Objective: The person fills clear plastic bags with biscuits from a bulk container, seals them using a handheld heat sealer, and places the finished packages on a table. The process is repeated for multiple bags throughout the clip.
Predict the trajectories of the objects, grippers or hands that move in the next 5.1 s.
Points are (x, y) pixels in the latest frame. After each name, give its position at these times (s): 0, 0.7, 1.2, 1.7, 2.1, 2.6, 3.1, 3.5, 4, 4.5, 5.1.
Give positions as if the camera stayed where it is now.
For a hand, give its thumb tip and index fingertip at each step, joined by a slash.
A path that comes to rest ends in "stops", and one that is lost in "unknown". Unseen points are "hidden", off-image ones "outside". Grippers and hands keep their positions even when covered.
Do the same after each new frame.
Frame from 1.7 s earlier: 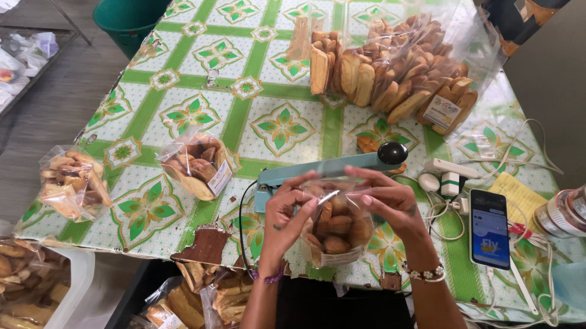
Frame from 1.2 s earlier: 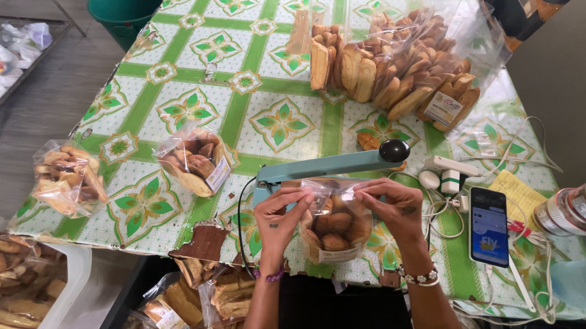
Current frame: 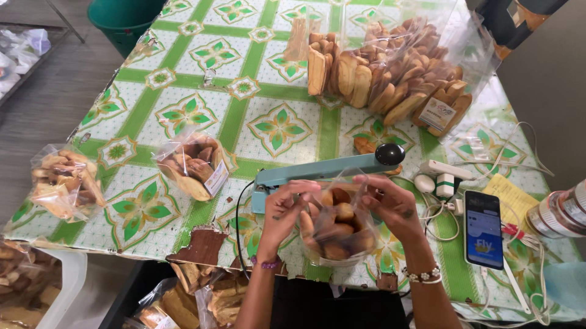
clear labelled bag of round brown biscuits: (337, 224) (334, 224) (336, 224) (333, 225) (351, 226) (340, 234) (343, 238) (350, 239) (345, 233) stops
left hand: (308, 197)/(312, 184) (307, 189)/(302, 181) (322, 214)/(327, 199) (299, 196)/(299, 177) (307, 208)/(323, 184) (311, 208)/(319, 190) (318, 207)/(324, 199) (321, 211)/(328, 208) (321, 201)/(323, 192) (317, 217)/(323, 208) (309, 223)/(317, 199)
right hand: (367, 198)/(364, 178) (368, 190)/(369, 189) (354, 215)/(345, 200) (372, 193)/(366, 177) (408, 196)/(387, 177) (362, 209)/(357, 200) (371, 208)/(368, 200) (373, 206)/(369, 202) (376, 202)/(373, 195) (389, 225)/(374, 206) (388, 216)/(366, 207)

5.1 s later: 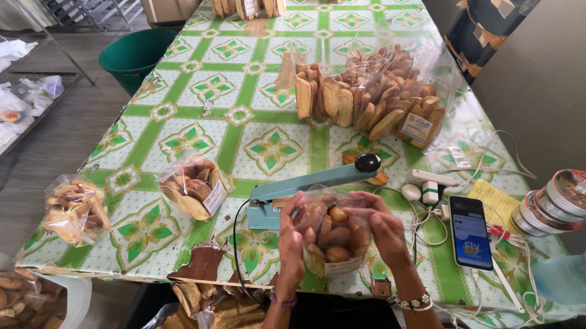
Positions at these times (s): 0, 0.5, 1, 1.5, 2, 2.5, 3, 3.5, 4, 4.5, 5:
clear labelled bag of round brown biscuits: (334, 236) (335, 236) (334, 244) (332, 246) (333, 244) (335, 236) (351, 233) (340, 234) (345, 236) (355, 241) (335, 236)
left hand: (299, 225)/(306, 204) (313, 210)/(305, 189) (317, 208)/(312, 195) (318, 207)/(315, 197) (314, 206)/(311, 198) (287, 231)/(295, 204) (318, 244)/(315, 212) (286, 215)/(303, 204) (299, 215)/(317, 199) (309, 231)/(322, 203) (278, 222)/(299, 203)
right hand: (371, 216)/(351, 210) (361, 194)/(353, 191) (314, 207)/(318, 188) (329, 241)/(316, 224) (330, 226)/(323, 221) (404, 222)/(391, 199) (398, 225)/(386, 202) (387, 205)/(370, 198) (383, 212)/(362, 195) (396, 202)/(367, 195) (373, 217)/(345, 206)

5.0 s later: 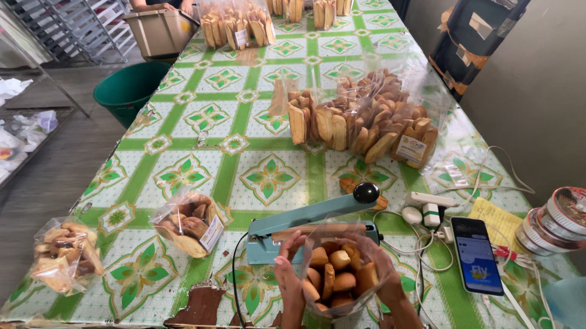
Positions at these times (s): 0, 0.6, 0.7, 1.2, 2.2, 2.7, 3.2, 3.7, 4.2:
left hand: (279, 260)/(299, 236) (295, 257)/(314, 239) (302, 259)/(312, 240) (310, 256)/(313, 249) (315, 247)/(315, 239) (313, 245)/(310, 239) (331, 283)/(325, 243) (317, 270)/(320, 241) (329, 266)/(329, 253)
right hand: (378, 250)/(347, 238) (364, 249)/(339, 237) (356, 253)/(339, 239) (357, 250)/(353, 246) (356, 249)/(357, 244) (367, 242)/(374, 241) (366, 276)/(357, 245) (371, 263)/(351, 247) (363, 263)/(353, 255)

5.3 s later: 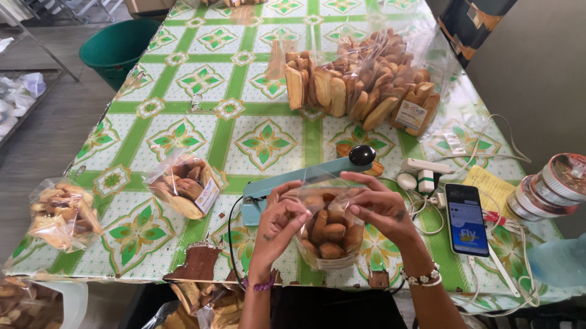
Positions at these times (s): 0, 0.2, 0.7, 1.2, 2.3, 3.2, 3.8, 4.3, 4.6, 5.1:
left hand: (305, 216)/(308, 214) (305, 210)/(308, 206) (305, 208)/(305, 200) (304, 225)/(283, 197) (259, 169)/(264, 158) (295, 225)/(296, 205) (289, 210)/(301, 196) (299, 209)/(301, 200) (302, 202)/(305, 198) (305, 208)/(304, 194)
right hand: (353, 211)/(348, 207) (348, 205)/(342, 199) (351, 204)/(352, 200) (360, 217)/(369, 195) (359, 205)/(356, 184) (379, 202)/(356, 188) (361, 209)/(335, 189) (344, 201)/(339, 195) (351, 199)/(348, 191) (355, 202)/(349, 196)

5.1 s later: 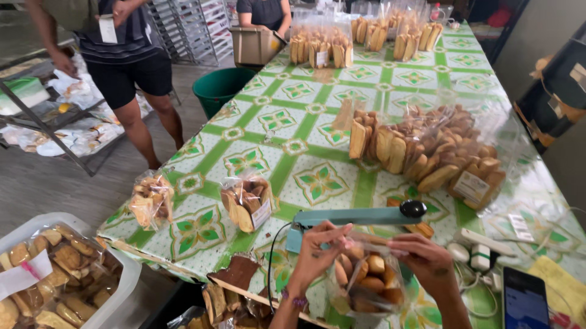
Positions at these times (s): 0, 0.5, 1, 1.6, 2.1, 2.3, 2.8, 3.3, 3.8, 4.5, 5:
clear labelled bag of round brown biscuits: (366, 280) (367, 282) (369, 281) (374, 279) (369, 276) (366, 276) (362, 273) (358, 270) (361, 268) (360, 271) (360, 273)
left hand: (348, 246)/(350, 231) (345, 259)/(346, 246) (353, 270)/(358, 251) (354, 270)/(361, 251) (355, 258)/(359, 247) (354, 256)/(356, 248) (345, 243)/(345, 238) (331, 251)/(339, 241) (343, 265)/(345, 254) (346, 265)/(348, 256) (343, 258)/(349, 256)
right hand: (398, 255)/(393, 246) (404, 272)/(395, 257) (396, 270)/(388, 269) (401, 275)/(392, 259) (395, 263)/(386, 255) (394, 254)/(384, 248) (386, 246)/(384, 240) (395, 258)/(387, 248) (388, 277)/(387, 262) (385, 276)/(380, 266) (387, 267)/(381, 262)

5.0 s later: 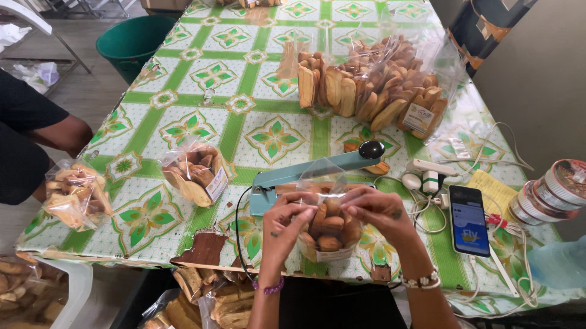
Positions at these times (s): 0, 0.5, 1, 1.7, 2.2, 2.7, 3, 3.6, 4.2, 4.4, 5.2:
left hand: (308, 212)/(314, 208) (296, 196)/(288, 183) (296, 192)/(296, 192) (310, 207)/(316, 196) (307, 206)/(305, 199) (314, 210)/(294, 184) (318, 206)/(303, 181) (321, 205)/(318, 200) (276, 208)/(284, 205) (280, 210)/(289, 210) (272, 215)/(278, 215)
right hand: (352, 210)/(345, 206) (355, 194)/(358, 175) (354, 189)/(354, 187) (347, 208)/(338, 199) (344, 203)/(345, 199) (354, 206)/(369, 189) (349, 207)/(349, 185) (343, 208)/(339, 198) (445, 196)/(456, 186) (447, 176)/(456, 164) (434, 193)/(436, 174)

